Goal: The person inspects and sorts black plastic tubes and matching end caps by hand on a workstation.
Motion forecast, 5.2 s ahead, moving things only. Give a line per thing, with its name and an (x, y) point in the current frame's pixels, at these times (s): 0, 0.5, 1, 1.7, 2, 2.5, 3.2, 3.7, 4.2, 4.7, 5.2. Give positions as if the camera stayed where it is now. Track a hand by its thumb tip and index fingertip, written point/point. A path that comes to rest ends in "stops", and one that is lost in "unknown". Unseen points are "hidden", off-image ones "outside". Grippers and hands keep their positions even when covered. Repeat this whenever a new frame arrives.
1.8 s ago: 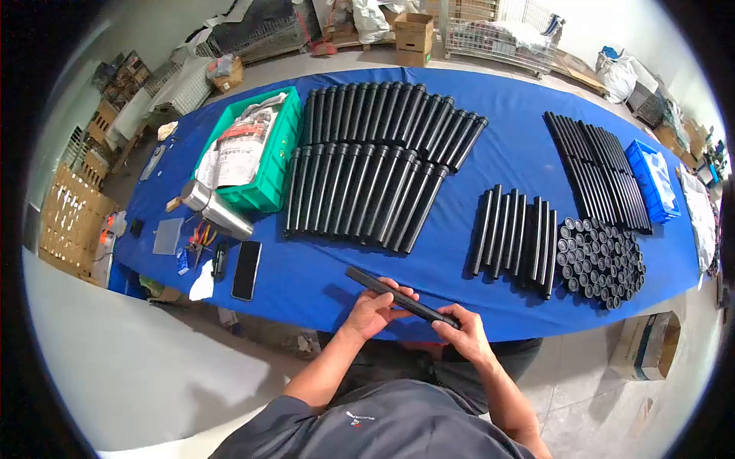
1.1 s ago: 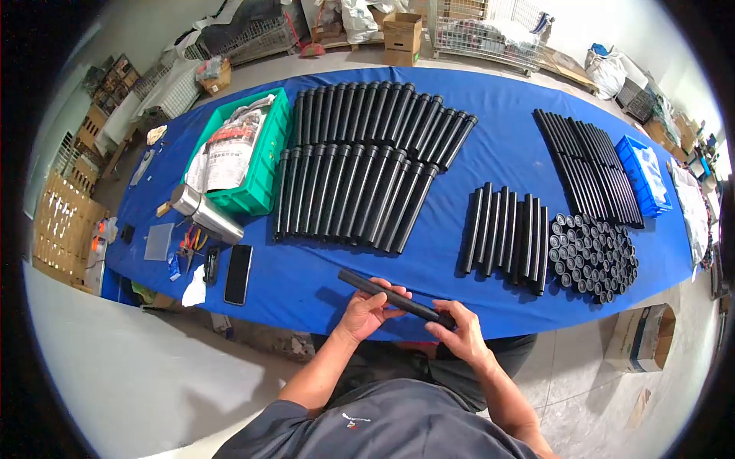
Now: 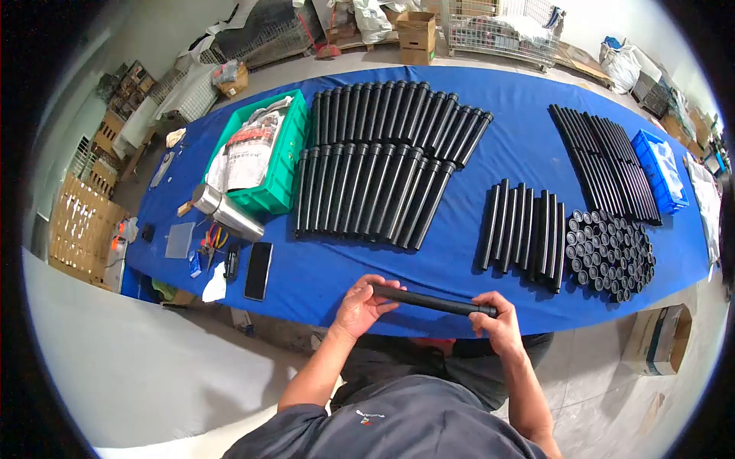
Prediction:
black plastic tube with end cap: (434, 302) (445, 307) (420, 195) (409, 197) stops
black plastic tube: (490, 227) (490, 227) (490, 227) (490, 227) (490, 227) (478, 224) (452, 276) (451, 278) (451, 276) (453, 277) (411, 317)
round black end cap: hidden hidden hidden hidden hidden hidden (585, 278) (585, 280) (514, 297) (511, 288) (511, 288)
left hand: (372, 290)/(384, 282) (435, 325)/(431, 304) (431, 199)/(437, 176) (428, 198)/(426, 175) (462, 213)/(464, 194) (488, 237)/(479, 215) (457, 289)/(461, 262) (457, 289)/(461, 261) (455, 287)/(459, 259) (459, 289)/(464, 263) (425, 322)/(415, 307)
right hand: (472, 317)/(473, 302) (472, 291)/(475, 281) (464, 311)/(472, 297) (465, 310)/(472, 301) (465, 311)/(472, 301) (465, 311)/(469, 303) (579, 288)/(590, 275) (578, 289)/(593, 277) (507, 306)/(523, 287) (508, 310)/(534, 286) (450, 301)/(452, 290)

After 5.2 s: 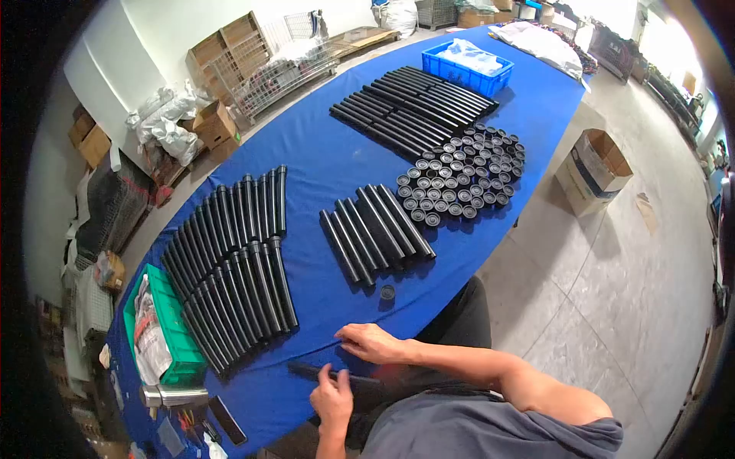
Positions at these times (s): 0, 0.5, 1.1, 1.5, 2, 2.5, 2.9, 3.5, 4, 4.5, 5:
black plastic tube: (333, 376) (314, 369) (321, 356) (328, 352) (298, 356) (321, 356) (336, 358) (311, 357) (318, 359) (318, 360) (324, 363)
left hand: (343, 373)/(329, 368) (321, 375)/(319, 356) (319, 369)/(315, 353) (323, 369)/(321, 350) (310, 359)/(299, 349) (333, 370)/(318, 360) (333, 372)/(325, 361) (322, 365)/(314, 351) (313, 368)/(324, 366) (333, 362)/(321, 345) (329, 368)/(318, 359)
right hand: (345, 345)/(339, 335) (346, 341)/(338, 336) (345, 347)/(337, 336) (344, 352)/(336, 334) (345, 368)/(329, 336) (345, 355)/(341, 343) (351, 360)/(338, 347) (348, 366)/(334, 342) (347, 354)/(339, 339) stops

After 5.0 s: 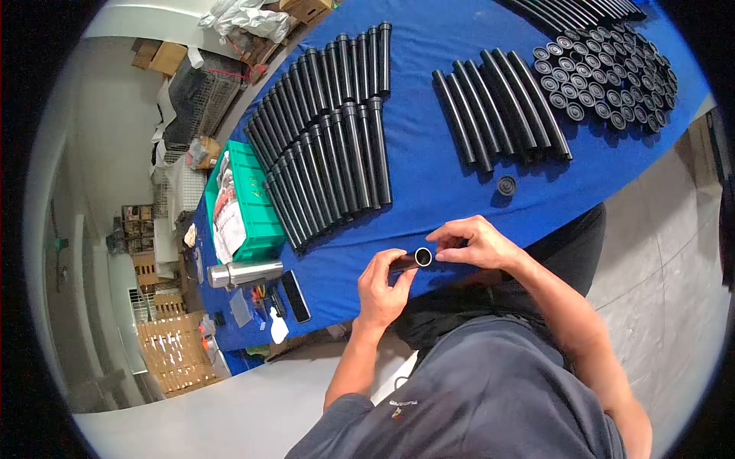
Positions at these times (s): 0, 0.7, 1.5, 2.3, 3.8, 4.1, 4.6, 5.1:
black plastic tube: (409, 260) (401, 252) (368, 251) (366, 255) (376, 248) (376, 248) (384, 252) (384, 255)
round black end cap: (506, 185) (506, 185) (505, 187) (504, 195) (443, 232) (444, 231) (459, 236) (452, 240)
left hand: (413, 266)/(402, 254) (428, 278)/(419, 259) (405, 253)/(402, 232) (396, 254)/(393, 237) (407, 246)/(406, 231) (406, 246)/(405, 231) (376, 259)/(374, 229) (377, 260)/(376, 247)
right hand: (440, 259)/(432, 240) (439, 255)/(433, 232) (506, 209)/(503, 178) (489, 216)/(484, 181) (433, 248)/(429, 229) (433, 247)/(430, 228) (433, 256)/(433, 234) (429, 256)/(427, 235)

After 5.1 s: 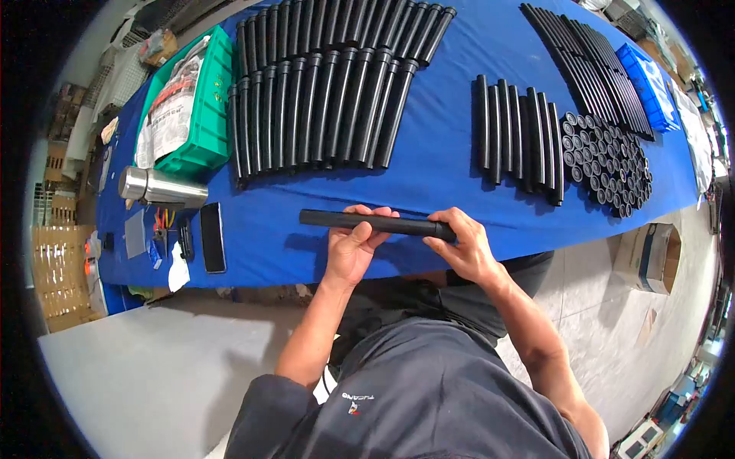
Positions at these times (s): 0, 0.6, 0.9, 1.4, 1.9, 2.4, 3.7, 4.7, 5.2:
black plastic tube: (376, 223) (377, 224) (377, 225) (375, 222) (374, 224) (375, 223) (383, 226) (334, 252) (333, 249)
round black end cap: (446, 232) (447, 225) (447, 228) (443, 234) (442, 233) (442, 234) (440, 242) (410, 253) (411, 248)
left hand: (367, 225)/(367, 210) (367, 231)/(366, 212) (370, 231)/(366, 211) (371, 227)/(371, 209) (370, 227)/(371, 210) (368, 227)/(368, 209) (362, 225)/(365, 210) (317, 256)/(329, 241) (315, 252)/(321, 242)
right hand: (428, 241)/(433, 218) (429, 236)/(433, 216) (428, 239)/(434, 218) (427, 244)/(433, 223) (427, 245)/(433, 220) (423, 244)/(429, 226) (424, 251)/(430, 227) (393, 261)/(394, 247) (396, 258)/(395, 237)

